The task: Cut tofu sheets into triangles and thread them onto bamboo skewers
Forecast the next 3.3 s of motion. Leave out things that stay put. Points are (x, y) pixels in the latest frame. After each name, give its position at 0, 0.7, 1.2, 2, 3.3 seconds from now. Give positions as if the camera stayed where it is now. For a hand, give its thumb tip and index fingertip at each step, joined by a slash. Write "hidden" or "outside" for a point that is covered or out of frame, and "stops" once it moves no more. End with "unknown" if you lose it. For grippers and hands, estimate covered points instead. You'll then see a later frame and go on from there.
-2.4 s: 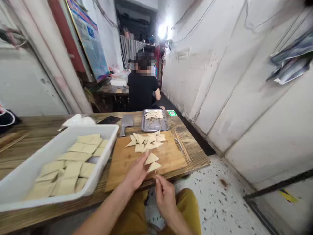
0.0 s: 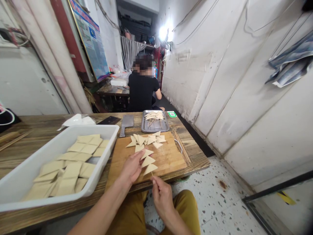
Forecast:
bamboo skewer with three tofu triangles: (149, 163) (145, 157) (147, 156) (146, 157) (143, 159)
left hand: (146, 152)/(149, 149) (140, 148)/(144, 146) (150, 157)/(149, 157) (146, 154)/(148, 153) (140, 149)/(142, 147)

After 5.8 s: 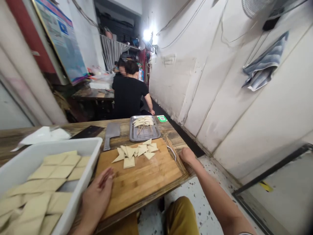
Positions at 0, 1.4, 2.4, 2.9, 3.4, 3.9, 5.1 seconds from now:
bamboo skewer: hidden (149, 184) (145, 186) (139, 191) stops
tofu triangle: (129, 163) (130, 167) (129, 167) (128, 167) (130, 168) (131, 168) (133, 172)
left hand: (112, 175)/(112, 169) (134, 173)/(134, 171) (131, 168)/(128, 160) (127, 167)/(128, 167) (129, 167)/(128, 167) (130, 167)/(129, 168) (134, 170)/(133, 171)
right hand: (180, 153)/(182, 151) (161, 198)/(155, 193) (157, 205)/(150, 197) (152, 216)/(144, 205) stops

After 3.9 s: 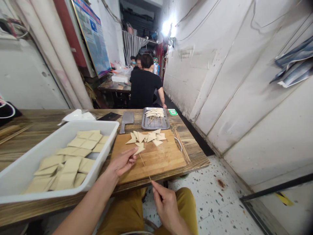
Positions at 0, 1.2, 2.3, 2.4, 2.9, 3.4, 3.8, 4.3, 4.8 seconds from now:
bamboo skewer: (146, 168) (146, 168) (150, 167) (151, 168) (156, 160) (156, 163) (155, 165) (146, 167) (144, 168)
tofu triangle: (140, 149) (141, 153) (149, 157) (150, 159) (156, 162) (157, 166) (156, 168) (150, 175) (148, 177)
left hand: (139, 149)/(138, 149) (142, 151)/(142, 152) (149, 155)/(150, 158) (151, 157)/(151, 161) (145, 149)/(146, 150) (145, 147)/(138, 146) (143, 151)/(142, 151) (138, 147)/(140, 149) (136, 147)/(138, 147)
right hand: (154, 191)/(149, 182) (153, 190)/(147, 182) (154, 185)/(148, 182) (155, 183)/(149, 180) (159, 173)/(155, 173) (160, 176)/(155, 176) (159, 179)/(154, 178) (155, 186)/(149, 186) (153, 188)/(147, 188)

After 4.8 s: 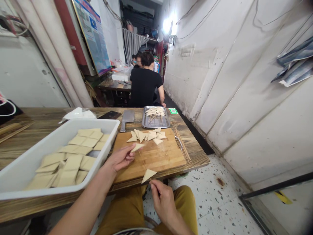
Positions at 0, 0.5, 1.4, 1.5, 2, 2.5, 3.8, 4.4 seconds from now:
bamboo skewer: (145, 166) (145, 166) (145, 166) (145, 166) (146, 165) (148, 163) (154, 159) (154, 160)
tofu triangle: (149, 175) (149, 175) (148, 176) (148, 176) (149, 175) (150, 173) (155, 165) (155, 167)
tofu triangle: (137, 147) (139, 148) (139, 148) (139, 148) (143, 151) (145, 150) (153, 157) (153, 159)
left hand: (137, 146)/(138, 146) (138, 146)/(141, 147) (139, 146)/(140, 147) (140, 146)/(140, 148) (143, 149)/(145, 151) (144, 146)/(147, 147) (139, 143)/(138, 140) (137, 142)/(135, 143)
right hand: (154, 186)/(147, 186) (154, 187)/(147, 187) (153, 186)/(146, 186) (153, 186)/(146, 187) (154, 185)/(146, 186) (155, 185)/(148, 181) (159, 175)/(154, 172) (159, 178)/(153, 175)

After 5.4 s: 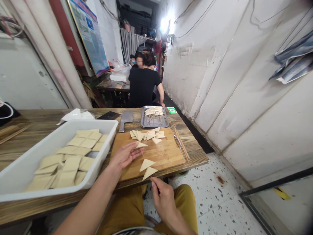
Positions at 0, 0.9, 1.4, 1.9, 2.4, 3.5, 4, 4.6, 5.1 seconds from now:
bamboo skewer: (147, 164) (147, 164) (147, 164) (147, 163) (148, 162) (163, 125) (153, 111) stops
tofu triangle: (149, 172) (149, 172) (149, 171) (150, 170) (149, 167) (164, 127) hidden hidden hidden
tofu triangle: (146, 164) (146, 165) (147, 164) (147, 163) (147, 160) (162, 123) hidden hidden hidden
tofu triangle: (141, 145) (141, 146) (142, 147) (144, 149) (145, 150) (159, 118) hidden hidden hidden
left hand: (138, 144)/(139, 143) (138, 145)/(139, 145) (139, 147)/(141, 146) (141, 149)/(143, 148) (143, 150)/(144, 149) (132, 153)/(132, 149) (133, 156)/(135, 151) (132, 155)/(134, 152) (135, 148)/(134, 141)
right hand: (154, 183)/(147, 181) (154, 182)/(147, 182) (155, 182)/(148, 185) (155, 181)/(148, 183) (154, 177)/(148, 179) (167, 132)/(166, 135) (151, 115)/(153, 114) (173, 125)/(175, 123) (184, 146)/(186, 145)

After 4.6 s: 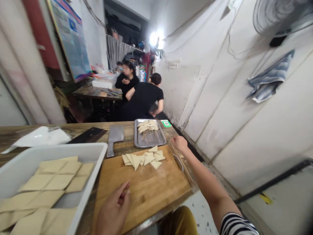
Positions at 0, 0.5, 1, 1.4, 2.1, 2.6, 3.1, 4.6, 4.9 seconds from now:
bamboo skewer: hidden hidden (186, 167) (174, 186) (144, 209) (145, 204) (145, 203) (147, 205) (149, 207)
tofu triangle: (126, 159) (126, 159) (130, 163) (133, 167) (131, 175) (133, 175) (135, 175) (138, 181) (140, 182)
left hand: (129, 192)/(129, 184) (132, 180)/(129, 169) (136, 164)/(136, 158) (131, 170)/(130, 168) (128, 178)/(130, 177) (130, 178)/(132, 176) (132, 179)/(134, 176) (135, 180)/(139, 179) (138, 181)/(140, 179)
right hand: (172, 142)/(174, 141) (184, 166)/(185, 164) (190, 163)/(190, 165) (178, 196)/(169, 190) outside/(149, 227) outside/(149, 222) outside/(149, 223) (160, 234)/(151, 221) (161, 232)/(152, 219)

